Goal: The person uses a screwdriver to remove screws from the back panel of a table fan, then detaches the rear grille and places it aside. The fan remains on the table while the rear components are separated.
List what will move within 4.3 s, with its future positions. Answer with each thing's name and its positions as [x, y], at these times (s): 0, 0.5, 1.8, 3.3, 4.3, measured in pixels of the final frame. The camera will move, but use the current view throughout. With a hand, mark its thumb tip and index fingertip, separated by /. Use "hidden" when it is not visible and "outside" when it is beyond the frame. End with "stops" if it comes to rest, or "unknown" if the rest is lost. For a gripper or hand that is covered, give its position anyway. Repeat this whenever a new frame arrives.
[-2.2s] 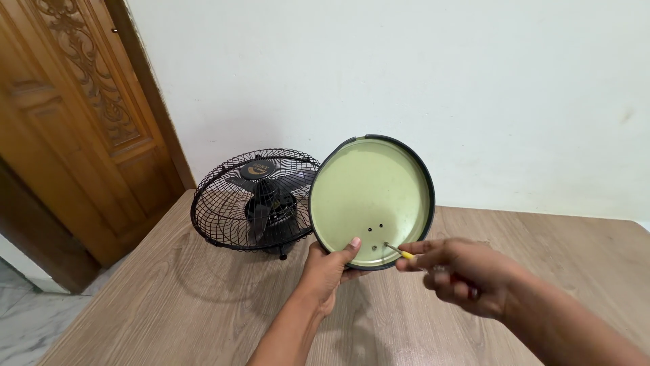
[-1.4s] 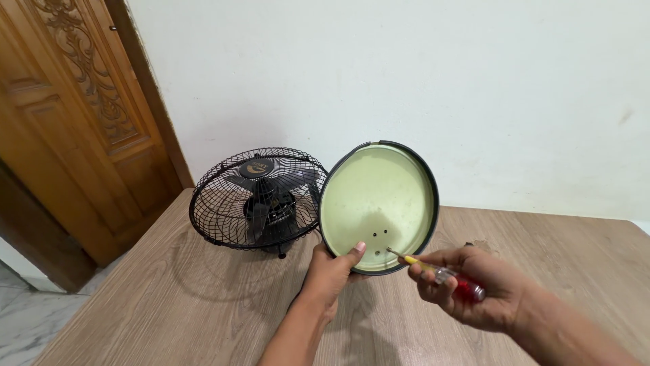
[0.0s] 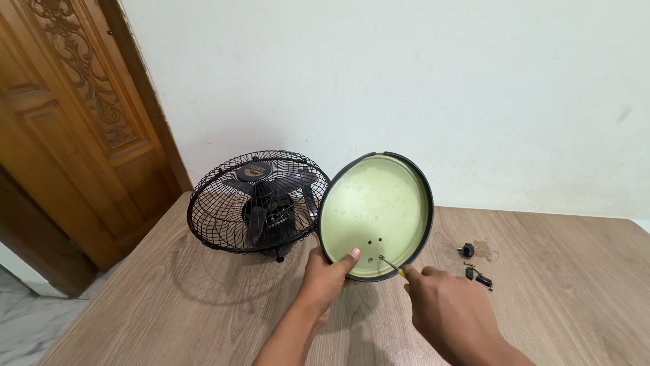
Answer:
round green fan base with black rim: [376, 217] [372, 212] [374, 213] [375, 214] [377, 181]
yellow and red screwdriver: [402, 272] [420, 282] [420, 284] [424, 288] [447, 189]
small metal screw: [381, 257] [380, 252] [379, 254] [383, 256] [402, 219]
small metal screw: [370, 259] [369, 256] [368, 257] [371, 258] [390, 225]
left hand: [357, 250]/[357, 246] [355, 246]/[356, 243] [356, 247]/[357, 244] [357, 249]/[357, 246] [374, 219]/[369, 214]
right hand: [411, 290]/[409, 278] [408, 266]/[396, 274] [412, 276]/[405, 282] [422, 289]/[413, 267] [441, 186]/[465, 155]

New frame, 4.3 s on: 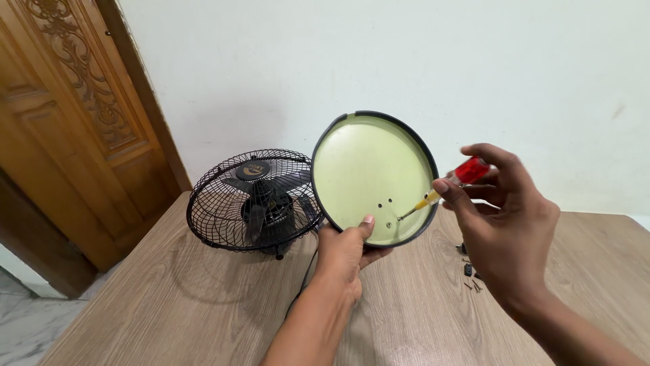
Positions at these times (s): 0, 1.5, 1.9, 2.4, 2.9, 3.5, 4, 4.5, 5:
round green fan base with black rim: [375, 180] [381, 212] [383, 216] [380, 215] [374, 211] [376, 211] [379, 209] stops
yellow and red screwdriver: [444, 188] [436, 281] [409, 272] [423, 280] [421, 284] [406, 268] [419, 271] [421, 267] [421, 264]
small metal screw: [400, 219] [387, 254] [385, 258] [383, 255] [379, 252] [381, 252] [383, 250] stops
small metal screw: [388, 225] [375, 256] [373, 260] [372, 258] [369, 255] [369, 254] [372, 253] stops
left hand: [372, 219]/[367, 213] [363, 247]/[363, 241] [362, 247]/[362, 244] [360, 246]/[359, 243] [357, 243]/[355, 238] stops
right hand: [438, 185]/[461, 153] [433, 267]/[425, 282] [423, 283]/[422, 287] [427, 276]/[415, 272] [422, 276]/[408, 267] [407, 271]/[405, 264] [407, 272]/[406, 262] [413, 270]/[411, 255] [415, 266]/[417, 258]

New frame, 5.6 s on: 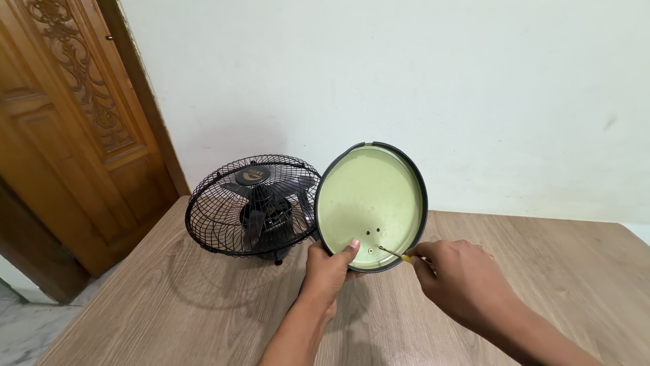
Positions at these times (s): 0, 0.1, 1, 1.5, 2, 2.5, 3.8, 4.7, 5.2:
round green fan base with black rim: [371, 207] [372, 207] [367, 200] [368, 200] [374, 203] [382, 216] [376, 204] [382, 214] [378, 212]
yellow and red screwdriver: [411, 260] [417, 264] [429, 261] [406, 245] [439, 241] [499, 302] [407, 277] [408, 284] [418, 295]
small metal screw: [381, 247] [381, 247] [382, 243] [385, 244] [440, 277] [477, 300] hidden hidden hidden
small metal screw: [370, 250] [370, 251] [370, 245] [373, 245] [376, 248] [378, 261] [380, 250] [380, 261] [378, 259]
left hand: [356, 242]/[355, 238] [357, 241]/[355, 236] [354, 237]/[354, 233] [358, 236]/[359, 233] [361, 240]/[360, 237] [365, 252]/[365, 248] [365, 242]/[363, 237] [367, 251]/[365, 247] [365, 251]/[363, 246]
right hand: [418, 263]/[416, 262] [416, 269]/[416, 263] [412, 266]/[416, 250] [388, 246]/[404, 248] [419, 245]/[427, 241] [481, 304]/[488, 307] [400, 281]/[403, 270] [403, 291]/[394, 271] [405, 283]/[399, 273]

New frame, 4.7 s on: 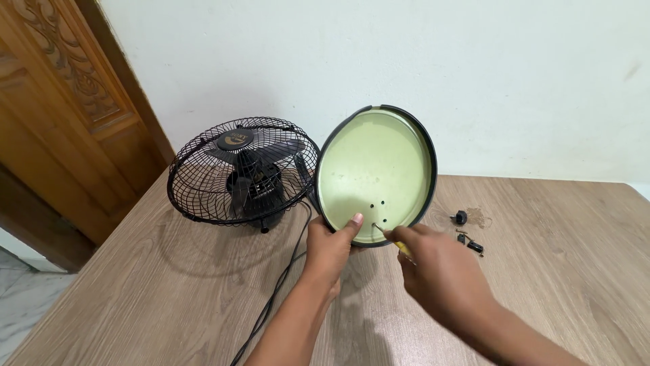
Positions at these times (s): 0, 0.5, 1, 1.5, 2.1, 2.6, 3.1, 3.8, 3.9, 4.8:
yellow and red screwdriver: [402, 248] [412, 259] [387, 230] [410, 254] [404, 242] [406, 248] [411, 253] [418, 246] [411, 251] [385, 232]
right hand: [397, 255]/[388, 235] [399, 247]/[393, 237] [405, 247]/[401, 226] [399, 246]/[395, 234] [405, 253]/[401, 234] [405, 232]/[390, 232] [410, 236]/[391, 241] [406, 235]/[398, 236] [400, 241]/[397, 237] [406, 251]/[408, 237]

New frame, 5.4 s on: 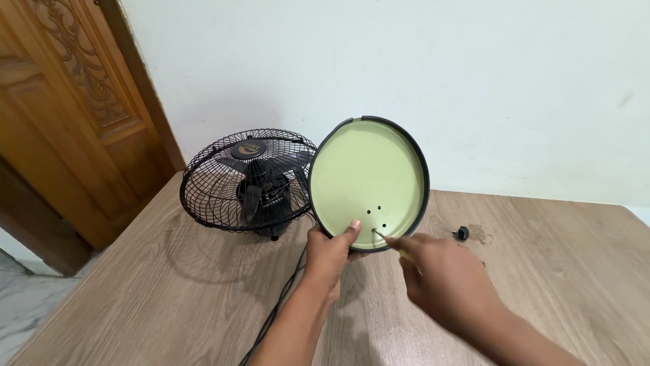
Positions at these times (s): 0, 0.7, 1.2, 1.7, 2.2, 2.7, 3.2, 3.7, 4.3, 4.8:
round green fan base with black rim: [369, 184] [371, 186] [369, 184] [367, 184] [366, 185] [369, 189] [368, 191] [372, 191] [376, 194] [381, 201]
yellow and red screwdriver: [389, 241] [396, 250] [415, 265] [403, 251] [407, 245] [408, 245] [400, 250] [397, 247] [403, 257] [415, 272]
small metal screw: [373, 230] [375, 233] [373, 230] [371, 230] [371, 229] [371, 232] [366, 237] [367, 237] [370, 239] [373, 247]
right hand: [408, 257]/[407, 258] [399, 258]/[401, 263] [411, 249]/[400, 244] [405, 251]/[394, 235] [400, 245]/[402, 232] [404, 248]/[402, 232] [392, 249]/[399, 254] [402, 258]/[396, 245] [400, 261]/[402, 253] [398, 256]/[401, 262]

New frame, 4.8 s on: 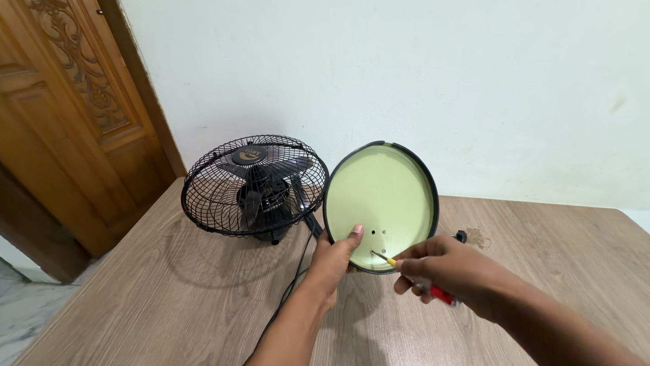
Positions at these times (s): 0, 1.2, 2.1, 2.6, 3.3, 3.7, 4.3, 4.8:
round green fan base with black rim: [381, 206] [374, 200] [383, 211] [387, 230] [391, 244] [396, 247] [408, 232] [413, 257]
yellow and red screwdriver: [414, 278] [406, 260] [400, 263] [397, 286] [386, 284] [405, 292] [398, 259] [397, 264]
small metal screw: [373, 252] [370, 245] [372, 255] [367, 267] [361, 270] [364, 272] hidden hidden
black curved fan stand: [314, 226] [311, 224] [314, 227] [317, 237] [317, 239] [317, 240] [323, 245] [363, 243]
left hand: [359, 226]/[354, 224] [356, 220]/[355, 222] [361, 228]/[354, 223] [367, 236]/[363, 232] [365, 237]/[352, 229] [370, 238]/[355, 231] [381, 227]/[362, 224] [395, 250]/[370, 235]
right hand: [398, 261]/[400, 267] [411, 267]/[408, 259] [405, 263]/[408, 252] [397, 295]/[397, 287] [401, 299]/[379, 277] [402, 300]/[403, 287] [381, 262]/[393, 260] [381, 276]/[389, 271]

